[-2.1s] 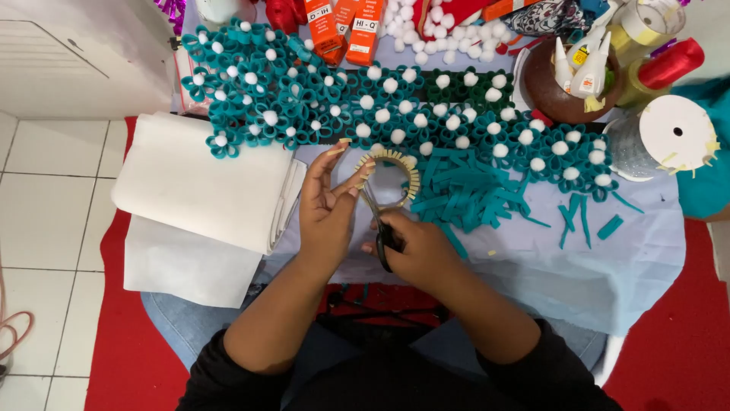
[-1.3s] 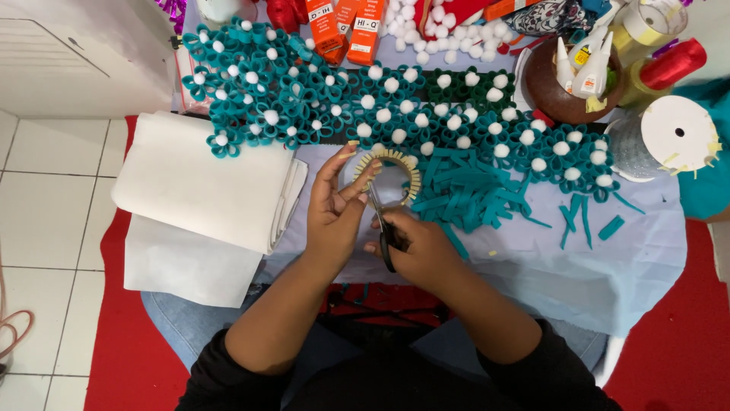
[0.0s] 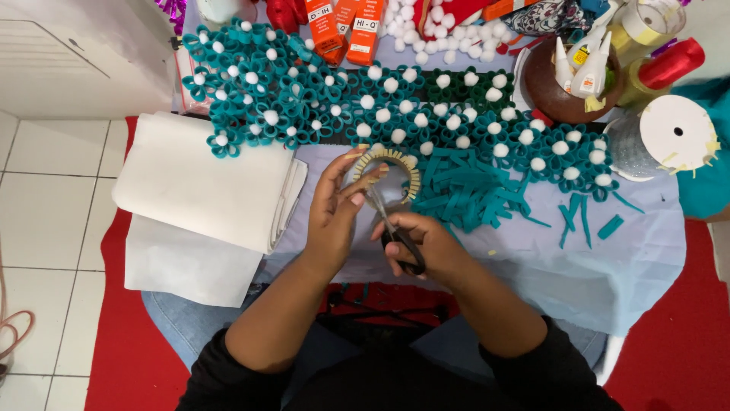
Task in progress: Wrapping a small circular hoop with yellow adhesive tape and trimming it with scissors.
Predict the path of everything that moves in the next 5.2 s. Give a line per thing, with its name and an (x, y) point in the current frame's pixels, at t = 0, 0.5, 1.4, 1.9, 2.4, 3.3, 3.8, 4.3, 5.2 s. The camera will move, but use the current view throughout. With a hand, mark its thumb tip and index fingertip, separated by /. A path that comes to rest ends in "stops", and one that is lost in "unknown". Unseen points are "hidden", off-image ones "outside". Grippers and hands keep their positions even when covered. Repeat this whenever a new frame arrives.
black-handled scissors: (390, 228) (402, 228) (401, 222) (399, 221) (403, 218) (400, 224) (392, 230) stops
left hand: (361, 193)/(353, 153) (363, 202)/(387, 167) (372, 206)/(385, 165) (376, 206)/(383, 165) (370, 205)/(380, 164) (361, 202)/(378, 161) (361, 188)/(364, 183) stops
right hand: (385, 246)/(378, 233) (383, 243)/(385, 218) (386, 233)/(389, 209) (384, 235)/(386, 209) (385, 231)/(390, 205) (383, 236)/(386, 208) (376, 248)/(379, 215) (376, 241)/(380, 210) (376, 240)/(376, 213)

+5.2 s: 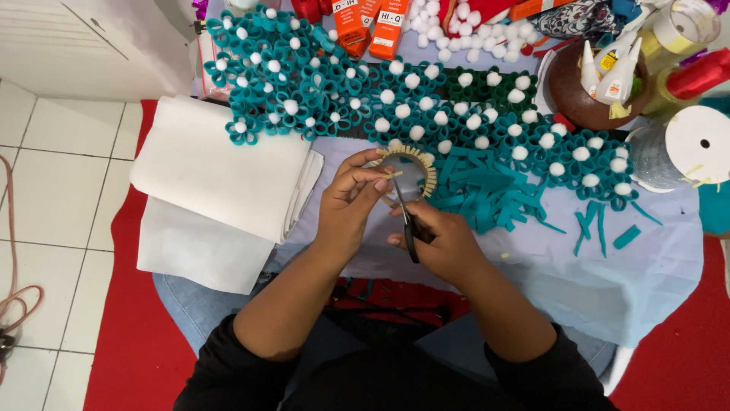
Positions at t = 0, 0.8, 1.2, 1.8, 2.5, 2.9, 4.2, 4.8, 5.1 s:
left hand: (384, 180)/(387, 178) (357, 177)/(358, 142) (352, 177)/(358, 144) (349, 175)/(358, 141) (352, 176)/(359, 141) (355, 177)/(364, 141) (375, 185)/(396, 161) (377, 184)/(397, 168) (374, 183)/(391, 159)
right hand: (391, 236)/(392, 209) (395, 224)/(401, 206) (394, 228)/(399, 209) (393, 229)/(397, 209) (401, 230)/(396, 216) (402, 235)/(394, 221) (396, 236)/(399, 209) (396, 236)/(400, 205) (391, 251)/(393, 217)

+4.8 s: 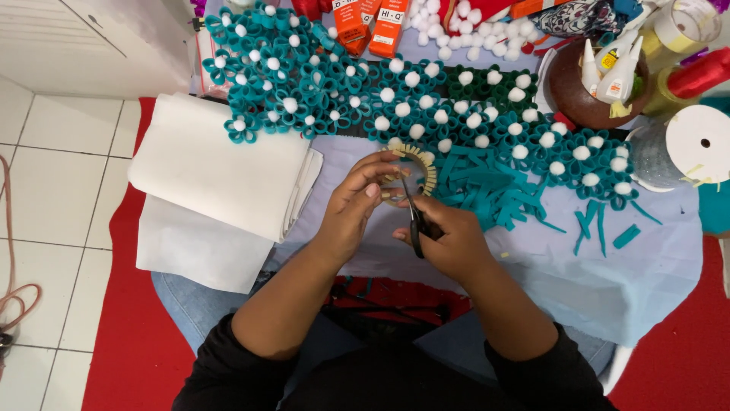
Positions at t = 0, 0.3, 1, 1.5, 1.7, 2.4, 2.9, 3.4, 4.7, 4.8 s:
left hand: (377, 183)/(397, 167) (373, 182)/(391, 158) (383, 178)/(364, 146) (381, 176)/(362, 146) (382, 174)/(362, 146) (369, 184)/(359, 134) (374, 195)/(370, 135) (378, 197)/(373, 137) (391, 204)/(386, 144) (392, 203)/(386, 145)
right hand: (396, 235)/(400, 204) (390, 250)/(393, 216) (395, 236)/(393, 214) (392, 238)/(390, 217) (392, 238)/(390, 216) (403, 233)/(401, 209) (407, 231)/(406, 204) (404, 227)/(406, 199) stops

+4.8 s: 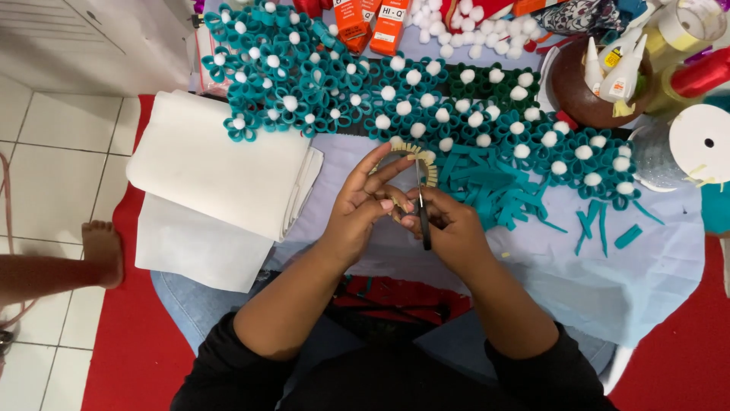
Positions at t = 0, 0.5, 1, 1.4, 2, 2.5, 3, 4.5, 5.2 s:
black-handled scissors: (422, 209) (421, 207) (423, 204) (420, 212) (426, 211) (425, 215) (458, 187) (450, 202) (439, 202)
left hand: (392, 202)/(387, 143) (392, 201)/(386, 143) (374, 182)/(361, 131) (374, 181)/(360, 131) (379, 188)/(364, 134) (383, 191)/(366, 136) (387, 194)/(374, 139) (399, 208)/(405, 161) (391, 197)/(389, 145)
right hand: (402, 223)/(408, 198) (400, 222)/(406, 195) (403, 219)/(408, 191) (401, 229)/(404, 204) (429, 213)/(408, 213) (442, 210)/(408, 221) (430, 198)/(442, 172) (424, 214)/(434, 189) (428, 221)/(428, 187)

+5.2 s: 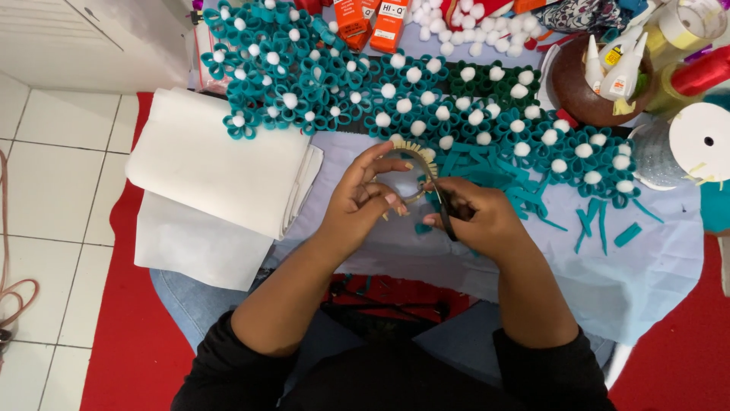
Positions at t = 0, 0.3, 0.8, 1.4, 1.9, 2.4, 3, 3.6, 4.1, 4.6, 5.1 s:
black-handled scissors: (439, 200) (470, 182) (479, 177) (494, 178) (467, 187) (457, 189) (453, 189) (451, 191) (451, 189) (443, 197) (503, 172)
left hand: (391, 195)/(390, 143) (402, 207)/(401, 145) (417, 228)/(438, 178) (407, 206)/(428, 183) (386, 196)/(383, 137) (417, 227)/(400, 151) (423, 234)/(412, 163) (422, 238)/(418, 172) (403, 212)/(390, 154) (393, 195)/(388, 152) (382, 184)/(383, 153)
right hand: (428, 219)/(428, 185) (440, 195)/(458, 167) (446, 188)/(468, 165) (459, 189)/(483, 171) (434, 197)/(458, 176) (428, 198)/(450, 179) (421, 199)/(446, 180) (417, 199)/(441, 182) (420, 200)/(439, 181) (409, 208)/(428, 186) (465, 176)/(497, 142)

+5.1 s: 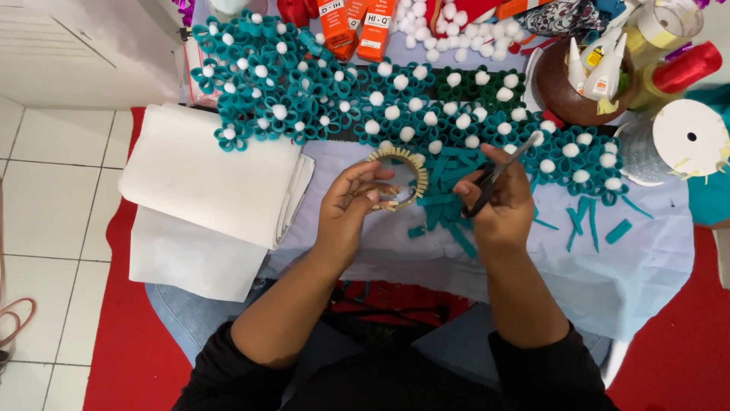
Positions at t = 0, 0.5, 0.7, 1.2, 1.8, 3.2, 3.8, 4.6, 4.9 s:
black-handled scissors: (494, 177) (516, 176) (515, 169) (538, 150) (552, 191) (512, 194) stops
hoop with yellow tape strips: (397, 177) (397, 177) (397, 177) (397, 177) (397, 177) (384, 185) stops
left hand: (375, 192)/(376, 162) (373, 190)/(377, 165) (370, 185)/(374, 161) (372, 184)/(373, 158) (365, 187)/(367, 157) (374, 201)/(372, 153) (393, 218)/(397, 167) (345, 169)/(345, 146) (345, 167)/(346, 147)
right hand: (457, 182)/(487, 148) (471, 177)/(517, 141) (475, 176)/(510, 143) (494, 168)/(534, 121) (527, 208)/(541, 169) (420, 190)/(414, 181) (435, 195)/(428, 195) (431, 165)/(428, 166) (422, 167)/(416, 166)

